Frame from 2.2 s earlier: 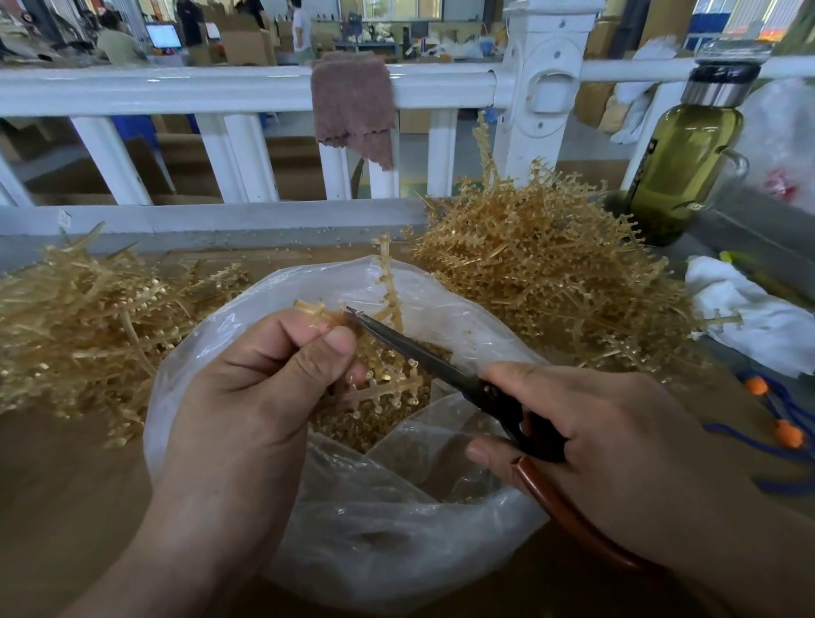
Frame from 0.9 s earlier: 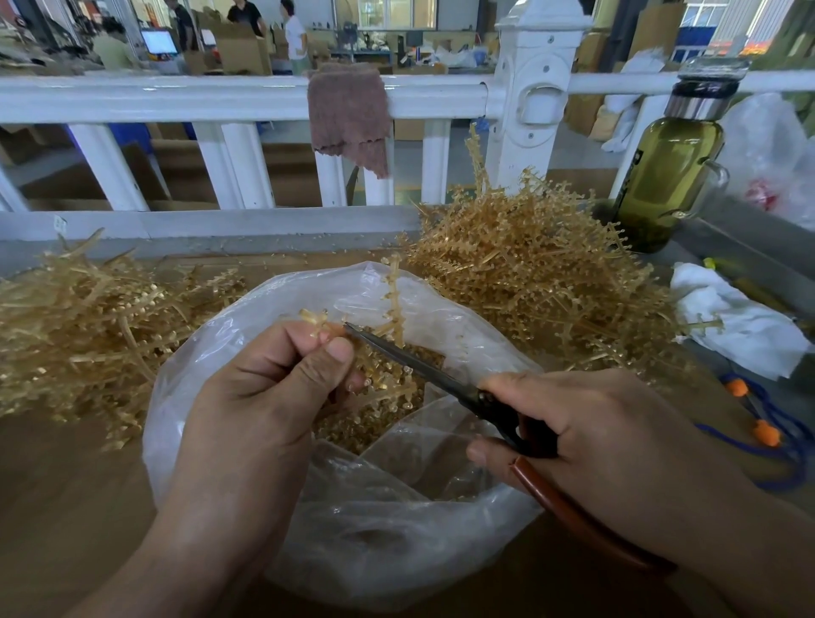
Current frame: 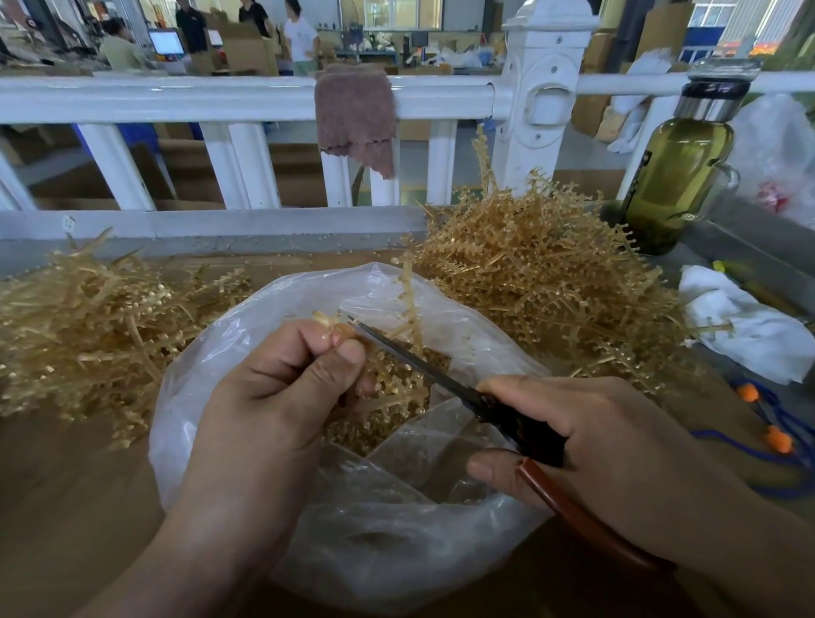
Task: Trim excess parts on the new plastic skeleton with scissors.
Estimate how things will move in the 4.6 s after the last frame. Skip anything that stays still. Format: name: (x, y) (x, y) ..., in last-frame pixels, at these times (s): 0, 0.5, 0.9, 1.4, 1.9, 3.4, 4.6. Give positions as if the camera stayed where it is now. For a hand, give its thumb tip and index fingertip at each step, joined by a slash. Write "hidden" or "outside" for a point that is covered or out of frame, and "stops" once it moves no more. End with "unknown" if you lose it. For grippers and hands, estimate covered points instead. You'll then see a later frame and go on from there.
left hand: (363, 350)/(352, 367) (379, 357)/(356, 374) (374, 361)/(356, 374) (368, 354)/(377, 377) (374, 348)/(378, 365) (357, 349)/(359, 354) (369, 370)/(374, 361)
right hand: (466, 465)/(497, 442) (473, 455)/(477, 420) (479, 455)/(496, 439) (480, 469)/(521, 457) (480, 458)/(487, 426) (472, 467)/(464, 412) (492, 453)/(493, 433)

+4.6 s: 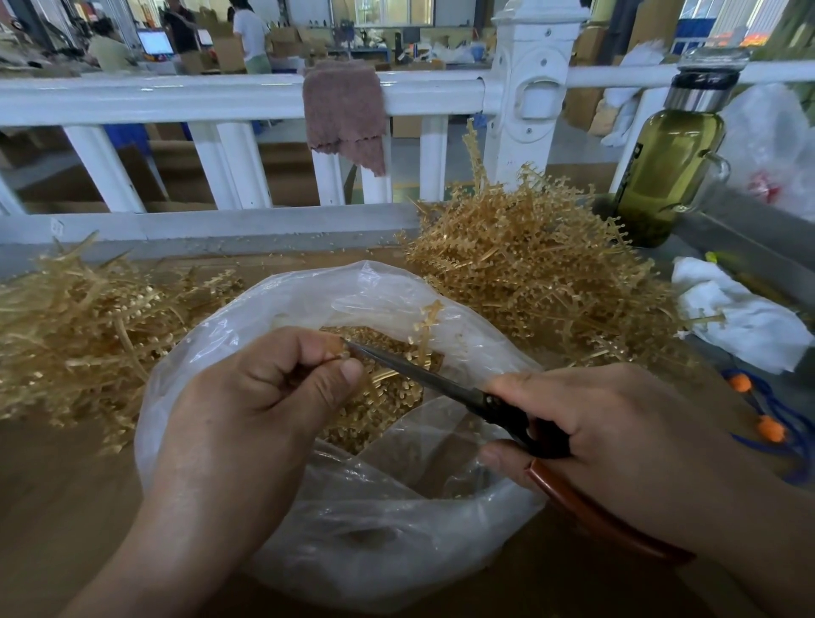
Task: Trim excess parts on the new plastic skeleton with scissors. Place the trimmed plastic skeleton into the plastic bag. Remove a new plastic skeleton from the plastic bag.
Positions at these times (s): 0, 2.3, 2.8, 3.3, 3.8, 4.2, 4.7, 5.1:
scissors with red-brown handles: (494, 408) (471, 293) (456, 366) (452, 400) (450, 398) (455, 395) stops
golden branched plastic skeleton: (385, 362) (354, 330) (294, 307) (298, 300) (304, 300) stops
left hand: (357, 370)/(363, 361) (365, 352)/(368, 368) (297, 321)/(302, 332) (280, 320)/(285, 331) (296, 326)/(290, 342) (318, 317)/(295, 339) (308, 322)/(296, 335) (300, 328)/(297, 342)
right hand: (483, 450)/(485, 430) (381, 315)/(423, 270) (420, 417)/(412, 356) (429, 471)/(432, 401) (425, 462)/(434, 404) (426, 456)/(432, 391) (435, 453)/(441, 395) (437, 444)/(444, 402)

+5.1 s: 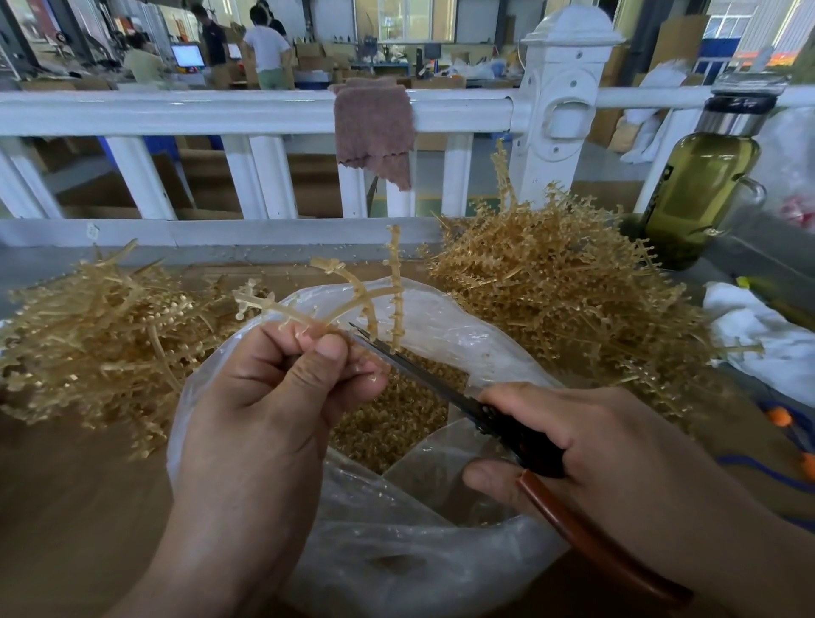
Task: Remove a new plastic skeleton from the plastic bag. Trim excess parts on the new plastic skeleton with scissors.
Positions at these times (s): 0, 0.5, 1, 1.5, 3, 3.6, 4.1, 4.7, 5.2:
golden branched plastic skeleton: (344, 313) (341, 312) (342, 312) (344, 315) (349, 321) (359, 325) stops
left hand: (333, 345)/(332, 361) (336, 338)/(328, 355) (333, 340)/(332, 358) (332, 339)/(333, 362) (336, 348)/(335, 363) (344, 351)/(345, 372) stops
right hand: (472, 473)/(473, 426) (466, 468)/(477, 440) (468, 466)/(491, 454) (474, 466)/(503, 456) (471, 474)/(494, 451) (476, 465)/(492, 449) (475, 468)/(502, 459) (461, 475)/(488, 446) (471, 465)/(495, 451)

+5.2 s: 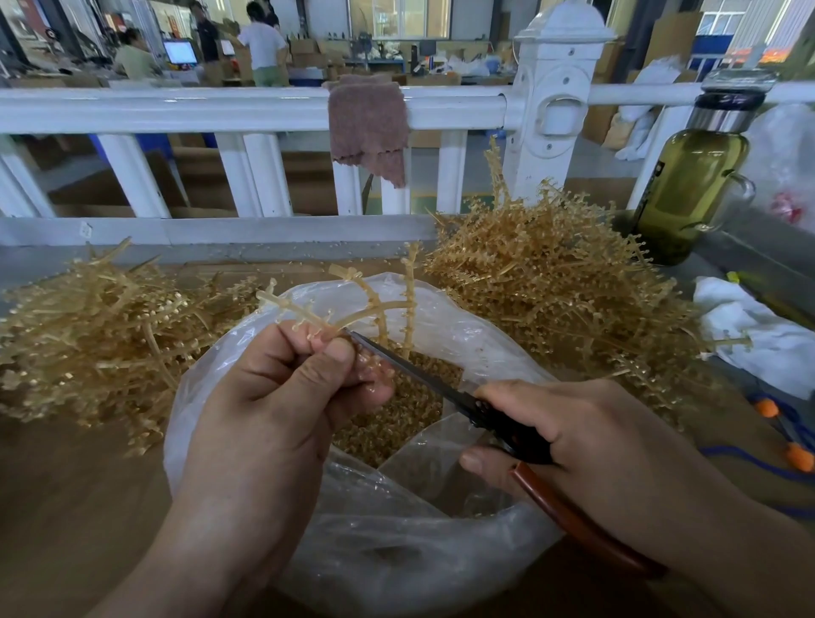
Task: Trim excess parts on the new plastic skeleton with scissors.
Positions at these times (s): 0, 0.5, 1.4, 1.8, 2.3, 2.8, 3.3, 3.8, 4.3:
golden branched plastic skeleton: (355, 321) (355, 324) (362, 352) (368, 355) (371, 360) stops
left hand: (344, 346)/(340, 362) (340, 352)/(335, 365) (340, 343)/(329, 360) (345, 354)/(327, 363) (343, 353)/(320, 358) (352, 354)/(330, 359) (347, 355)/(325, 362) (347, 351)/(323, 362) (347, 350)/(330, 359)
right hand: (465, 458)/(489, 444) (457, 463)/(496, 456) (460, 457)/(469, 414) (475, 464)/(464, 396) (464, 474)/(466, 423) (466, 462)/(477, 434) (466, 454)/(495, 447) (457, 471)/(478, 440) (458, 455)/(488, 450)

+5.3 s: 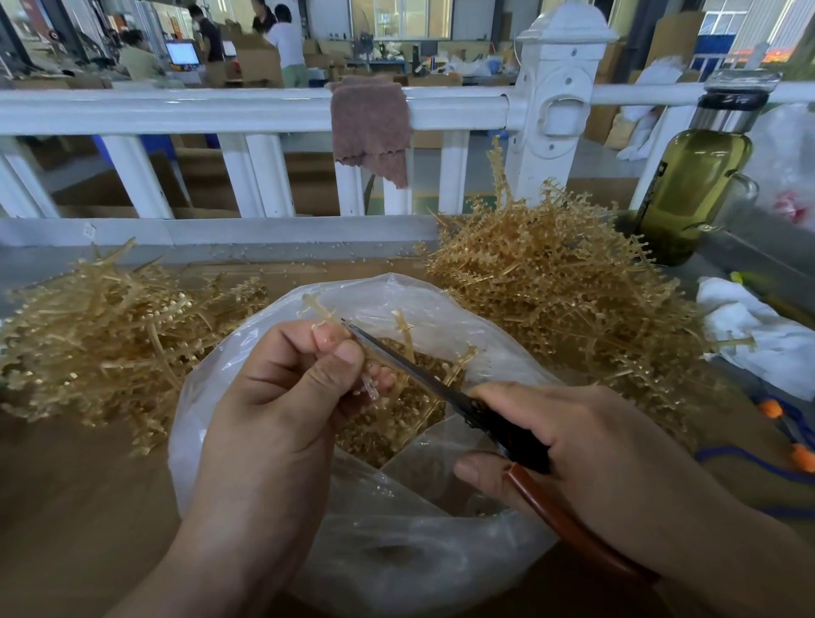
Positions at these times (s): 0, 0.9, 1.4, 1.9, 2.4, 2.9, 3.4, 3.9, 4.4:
golden branched plastic skeleton: (382, 367) (388, 366) (377, 392) (379, 388) (382, 387) (387, 397) (387, 401) (390, 408) (378, 397)
left hand: (357, 354)/(347, 356) (357, 359)/(346, 356) (333, 335)/(354, 355) (328, 338)/(353, 349) (332, 339)/(359, 360) (353, 343)/(383, 365) (355, 347)/(386, 374) (366, 348)/(386, 374) (308, 322)/(341, 343)
right hand: (458, 461)/(484, 443) (454, 457)/(473, 436) (455, 456)/(475, 441) (462, 457)/(490, 452) (453, 465)/(473, 440) (471, 464)/(469, 413) (471, 453)/(492, 441) (475, 453)/(500, 455) (460, 463)/(471, 427)

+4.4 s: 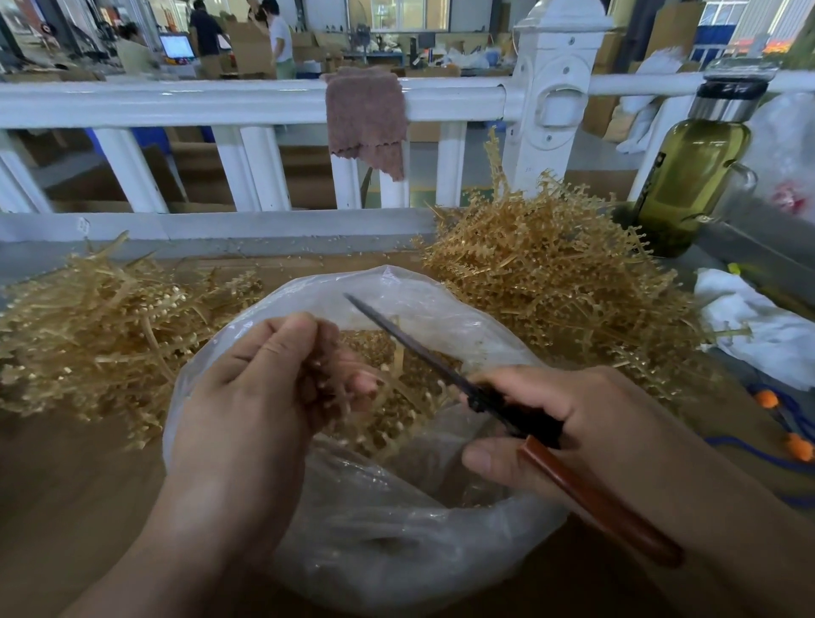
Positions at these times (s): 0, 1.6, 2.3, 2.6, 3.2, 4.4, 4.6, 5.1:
scissors with red-brown handles: (488, 400) hidden hidden (515, 359) (513, 368) (503, 405) stops
golden branched plastic skeleton: (376, 389) hidden hidden (429, 392) (342, 390) (334, 403) (336, 408) (334, 414)

